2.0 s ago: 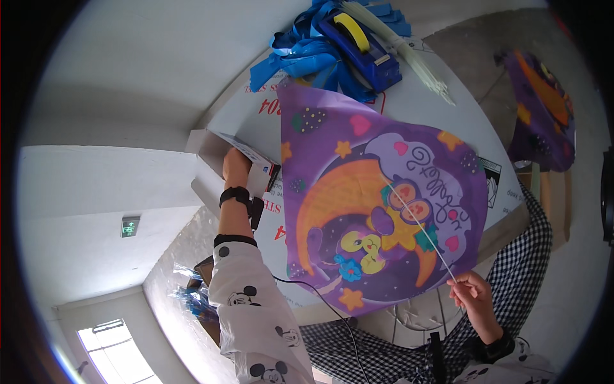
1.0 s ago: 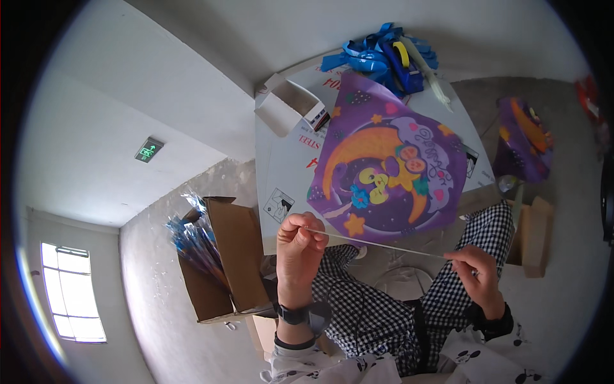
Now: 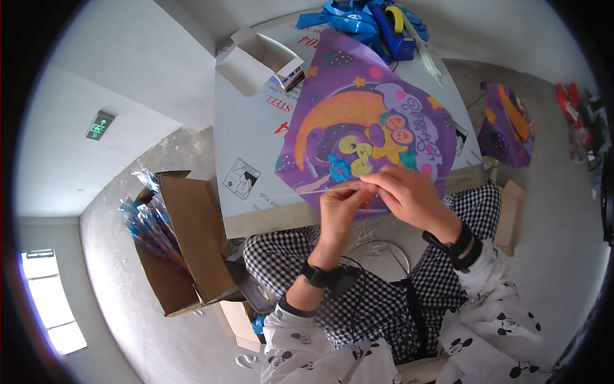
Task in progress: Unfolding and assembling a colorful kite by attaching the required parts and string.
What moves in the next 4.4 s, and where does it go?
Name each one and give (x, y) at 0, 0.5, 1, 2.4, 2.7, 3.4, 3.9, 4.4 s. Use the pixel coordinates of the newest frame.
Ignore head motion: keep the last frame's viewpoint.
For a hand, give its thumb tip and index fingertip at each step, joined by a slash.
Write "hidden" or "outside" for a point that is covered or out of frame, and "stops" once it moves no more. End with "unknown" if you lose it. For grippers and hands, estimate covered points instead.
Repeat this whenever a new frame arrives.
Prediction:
thin white kite rod: (369, 186) (302, 176) (314, 159) (340, 156) (342, 155) (352, 150) (359, 144) (359, 147)
left hand: (368, 188)/(372, 185) (323, 169)/(331, 167) (343, 180)/(339, 175) (330, 185)/(319, 162) (330, 184)/(319, 162) (331, 184)/(320, 161) (326, 185)/(316, 162) (326, 186)/(317, 162)
right hand: (380, 187)/(371, 176) (355, 161)/(352, 158) (365, 149)/(363, 145) (364, 149)/(365, 146) (365, 148)/(366, 147) (362, 148)/(358, 144) (380, 143)/(378, 141) (382, 142)/(380, 142)

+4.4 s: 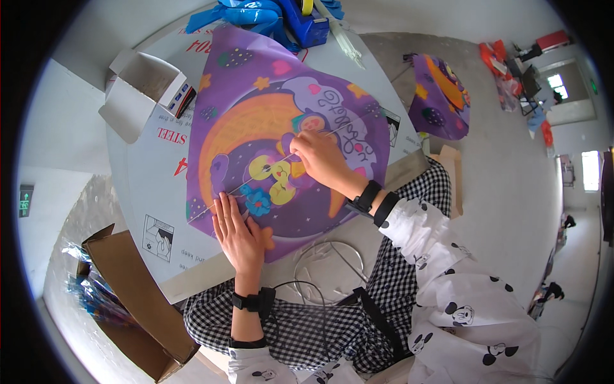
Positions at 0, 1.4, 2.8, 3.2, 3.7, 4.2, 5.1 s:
thin white kite rod: (273, 163) (242, 185) (259, 174) (263, 172) (258, 174) (259, 176) (253, 179)
right hand: (299, 151)/(297, 152) (278, 164)/(275, 162) (269, 167)/(267, 165) (268, 169)/(269, 168) (269, 168)/(268, 169) (267, 168)/(266, 166) (271, 166)/(272, 162)

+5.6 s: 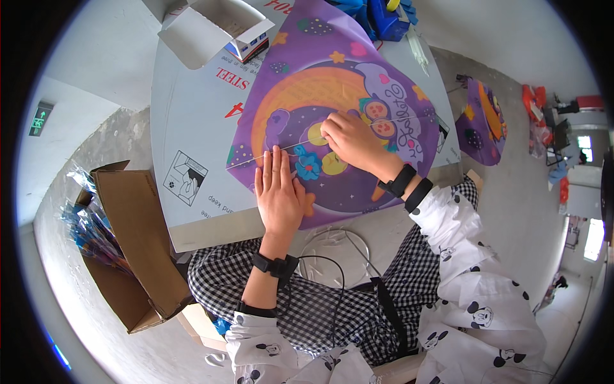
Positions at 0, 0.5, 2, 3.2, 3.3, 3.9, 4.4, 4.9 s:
long strip of clear tape: hidden hidden hidden hidden hidden hidden (413, 54) (422, 117)
right hand: (331, 136)/(329, 132) (325, 137)/(325, 136) (330, 137)/(326, 133) (419, 123)/(418, 105) (422, 75)/(416, 64) (384, 4)/(379, 11) (419, 70)/(412, 80) (438, 218)/(438, 221)

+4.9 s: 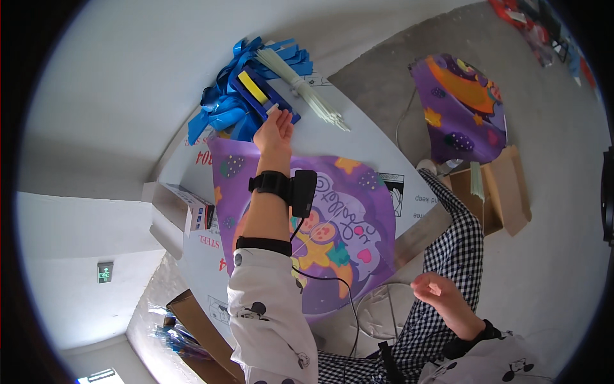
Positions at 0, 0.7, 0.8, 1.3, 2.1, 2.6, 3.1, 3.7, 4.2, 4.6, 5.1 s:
long strip of clear tape: (355, 197) (271, 285) (240, 383) (278, 307) (291, 262) (293, 258) (291, 260) (291, 258) (293, 256) stops
left hand: (274, 105)/(281, 109) (121, 231)/(122, 209) (123, 364)/(120, 356) (212, 344)/(209, 335) (227, 309)/(232, 310) (232, 306)/(235, 308) (236, 302)/(238, 305) stops
right hand: (417, 291)/(420, 292) (453, 295)/(458, 292) (420, 321)/(425, 312) (384, 250)/(385, 241) (362, 196)/(363, 188) (359, 192)/(363, 180) (360, 189)/(364, 178) (360, 189)/(364, 179) (356, 192)/(361, 182) (356, 191)/(361, 181) (361, 186)/(371, 173)

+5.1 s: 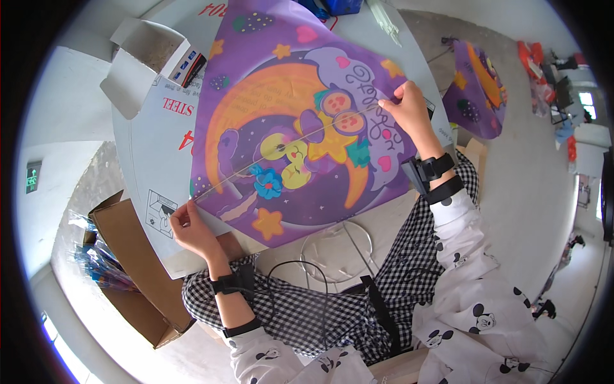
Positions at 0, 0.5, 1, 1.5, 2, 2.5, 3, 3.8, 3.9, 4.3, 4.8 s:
purple cartoon kite sail: (297, 123) (297, 123) (297, 123) (297, 123) (297, 123) (297, 123) (297, 123) (259, 164) (256, 169) (247, 182) (249, 182)
thin white kite rod: (291, 143) (291, 143) (291, 143) (291, 143) (291, 143) (291, 143) (291, 143) (256, 184) (253, 188) (248, 203) (251, 206)
long strip of clear tape: (291, 144) (289, 143) (290, 142) (288, 143) (295, 139) (289, 145) (284, 144) (246, 194) (243, 197) (237, 214) (241, 217)
left hand: (190, 201)/(190, 207) (190, 200)/(190, 207) (192, 199)/(193, 207) (192, 200)/(192, 208) (197, 198)/(197, 204) (196, 197)/(194, 203) (189, 199)/(188, 204) (192, 222)/(172, 219) (193, 224)/(168, 219) (181, 229)/(161, 229) (183, 224)/(165, 222)
right hand: (383, 99)/(399, 91) (380, 97)/(388, 90) (254, 156)/(246, 155) (377, 102)/(369, 97) (205, 186)/(199, 182) (243, 178)/(240, 164) (410, 108)/(407, 100) (194, 219)/(186, 206) (195, 218)/(187, 206) (190, 216)/(187, 208) (190, 220)/(192, 212)

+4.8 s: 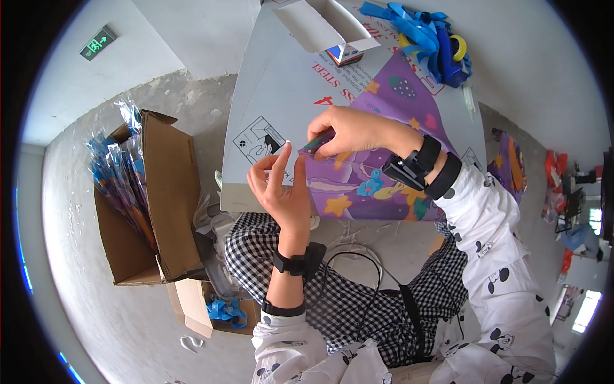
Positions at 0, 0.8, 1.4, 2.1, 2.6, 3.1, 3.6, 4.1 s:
purple cartoon kite sail: (382, 156) (383, 161) (403, 155) (423, 153) stops
thin white kite rod: (374, 175) (376, 180) (393, 188) (403, 190) (403, 191) (404, 190) (406, 190) (411, 182)
long strip of clear tape: (374, 175) (376, 180) (391, 189) (400, 193) (400, 193) (401, 192) (403, 192) (409, 184)
short piece of clear tape: hidden hidden hidden hidden (462, 68) (462, 72) (461, 78) (456, 80)
left hand: (299, 160)/(292, 145) (307, 160)/(301, 156) (303, 160)/(305, 163) (317, 165)/(318, 166) (317, 165)/(317, 168) (319, 164)/(318, 167) (321, 165)/(320, 167) (332, 166)/(331, 165)
right hand: (320, 157)/(322, 153) (322, 162)/(323, 157) (400, 65)/(406, 59) (461, 61)/(459, 65) (464, 67)/(464, 66) (464, 73)/(466, 73) (459, 82)/(462, 81) (456, 81)/(458, 83)

